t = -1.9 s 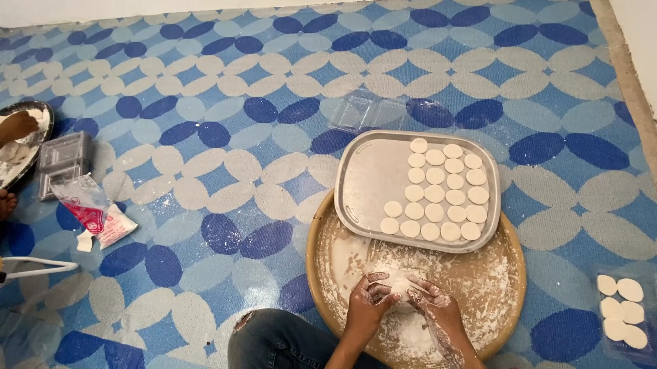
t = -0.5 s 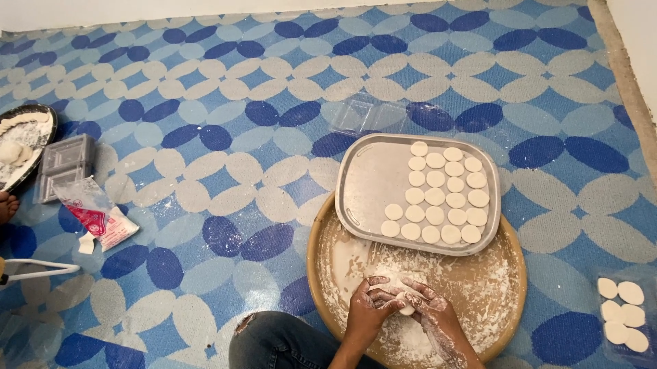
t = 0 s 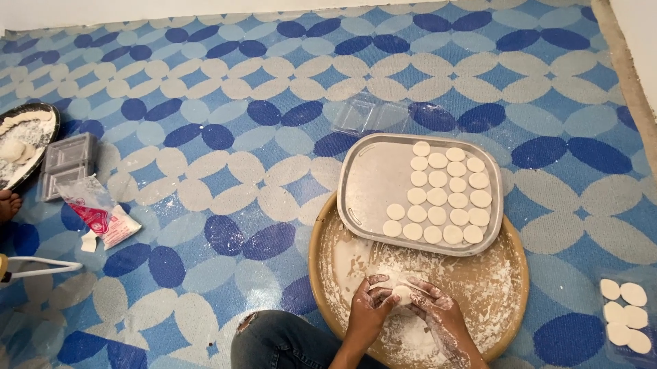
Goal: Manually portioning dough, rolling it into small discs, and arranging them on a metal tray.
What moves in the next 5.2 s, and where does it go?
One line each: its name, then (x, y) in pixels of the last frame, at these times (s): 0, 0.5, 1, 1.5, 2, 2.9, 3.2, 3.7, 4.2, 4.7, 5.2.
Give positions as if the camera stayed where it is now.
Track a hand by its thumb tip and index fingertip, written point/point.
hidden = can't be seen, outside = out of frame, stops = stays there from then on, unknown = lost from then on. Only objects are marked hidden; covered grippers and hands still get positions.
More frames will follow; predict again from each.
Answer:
left hand: (399, 300)/(384, 281) (402, 310)/(389, 286) (397, 301)/(384, 282) (401, 307)/(393, 292) (403, 311)/(395, 288) (402, 310)/(391, 290) (399, 306)/(392, 284) (400, 307)/(374, 287) (400, 309)/(370, 282) (392, 296)/(384, 283) (396, 305)/(385, 282)
right hand: (424, 301)/(423, 288) (418, 307)/(419, 289) (418, 304)/(416, 287) (413, 312)/(413, 296) (417, 306)/(417, 297) (410, 304)/(411, 288) (411, 304)/(415, 290) (407, 310)/(414, 296) (410, 309)/(415, 288) (418, 302)/(420, 288) (411, 311)/(414, 291)

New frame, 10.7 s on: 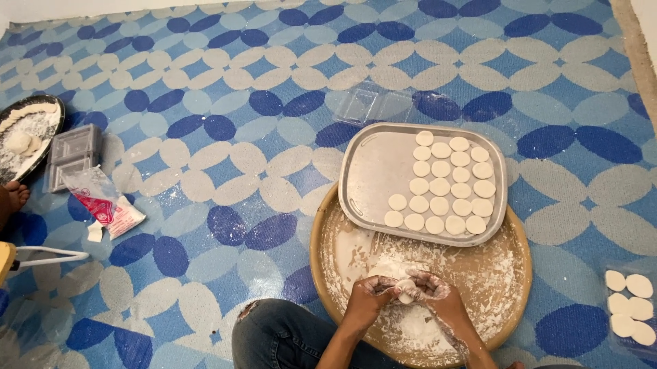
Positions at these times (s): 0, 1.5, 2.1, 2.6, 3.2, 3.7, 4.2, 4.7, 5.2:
small white dough disc: (406, 290) (401, 283) (404, 284) (404, 289) (403, 282) (387, 288) (380, 277) (382, 281) (394, 294)
left hand: (398, 294)/(397, 288) (394, 286)/(391, 287) (397, 290)/(394, 288) (399, 294)/(398, 292) (395, 293)/(394, 282) (358, 263)/(393, 264) (347, 257)/(383, 253) (347, 261)/(388, 258) (356, 266)/(402, 272)
right hand: (413, 296)/(414, 278) (413, 301)/(417, 278) (418, 296)/(420, 282) (418, 297)/(423, 271) (413, 299)/(417, 271) (425, 315)/(433, 282) (447, 344)/(450, 311) (435, 355)/(427, 317) (416, 333)/(411, 296)

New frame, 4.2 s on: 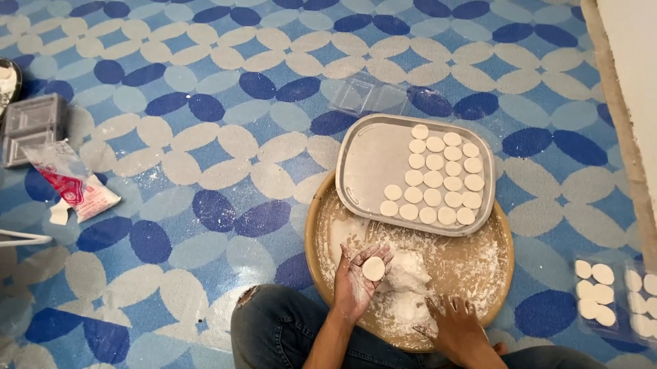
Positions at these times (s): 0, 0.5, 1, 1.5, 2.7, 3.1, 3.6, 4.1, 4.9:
small white dough disc: (374, 269) (376, 272) (386, 284) (389, 282) (372, 271) stops
left hand: (343, 248)/(376, 246) (343, 251)/(382, 250) (351, 257)/(395, 264) (351, 259)/(394, 262) (339, 254)/(373, 248) (341, 251)/(369, 244) (342, 250)/(375, 245) stops
right hand: (429, 334)/(431, 304) (418, 344)/(411, 309) (402, 323)/(398, 289) (392, 318)/(387, 285) (442, 312)/(432, 294) (426, 288)/(419, 272) (425, 274)/(410, 263) (418, 265)/(427, 240) (437, 344)/(433, 325)

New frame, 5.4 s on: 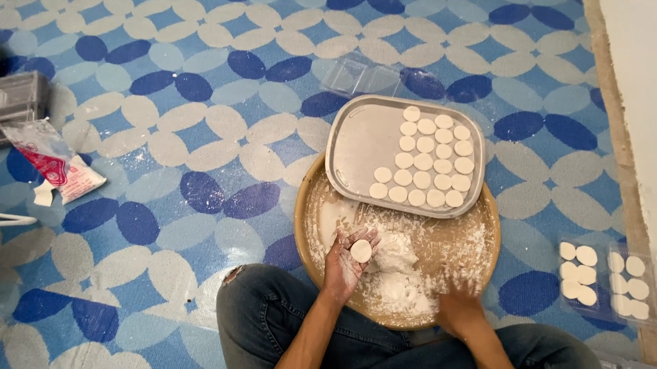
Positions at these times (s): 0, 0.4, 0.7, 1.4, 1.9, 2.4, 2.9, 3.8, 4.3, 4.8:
small white dough disc: (360, 251) (361, 249) (363, 248) (364, 250) (362, 250) (367, 257) (379, 266) (373, 265) (357, 256) (359, 254)
left hand: (339, 233)/(364, 228) (340, 233)/(365, 228) (341, 231)/(365, 227) (342, 232)/(368, 228) (340, 233)/(367, 229) (337, 235)/(372, 237) (347, 239)/(390, 247) (364, 256)/(377, 242) (346, 242)/(360, 228) (337, 239)/(361, 228)
right hand: (443, 312)/(430, 292) (448, 316)/(424, 304) (430, 306)/(441, 276) (454, 307)/(437, 287) (440, 312)/(410, 282) (417, 299)/(411, 273) (385, 298)/(380, 261) (374, 292)/(372, 257) (422, 307)/(391, 283) (403, 309)/(383, 289)

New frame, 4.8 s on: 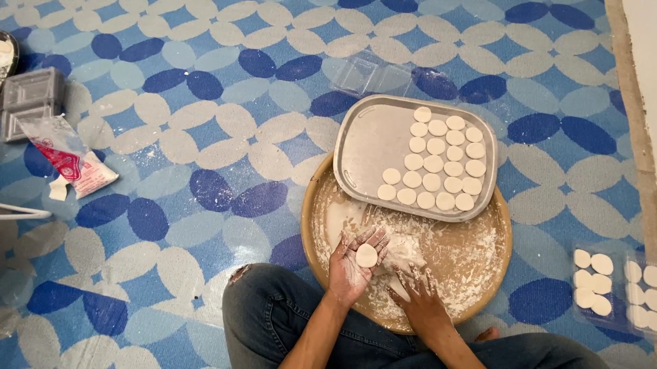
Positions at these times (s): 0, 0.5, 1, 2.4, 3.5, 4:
small white dough disc: (366, 255) (365, 256) (365, 257) (386, 269) stops
left hand: (345, 239)/(370, 229) (341, 237)/(369, 231) (340, 236)/(369, 231) (361, 247)/(399, 251) (353, 243)/(398, 247) (359, 250)/(396, 250)
right hand: (411, 311)/(391, 290) (426, 308)/(398, 281) (422, 312)/(402, 288) (392, 292)/(392, 260) (391, 302)/(393, 265) (390, 291)/(391, 265)

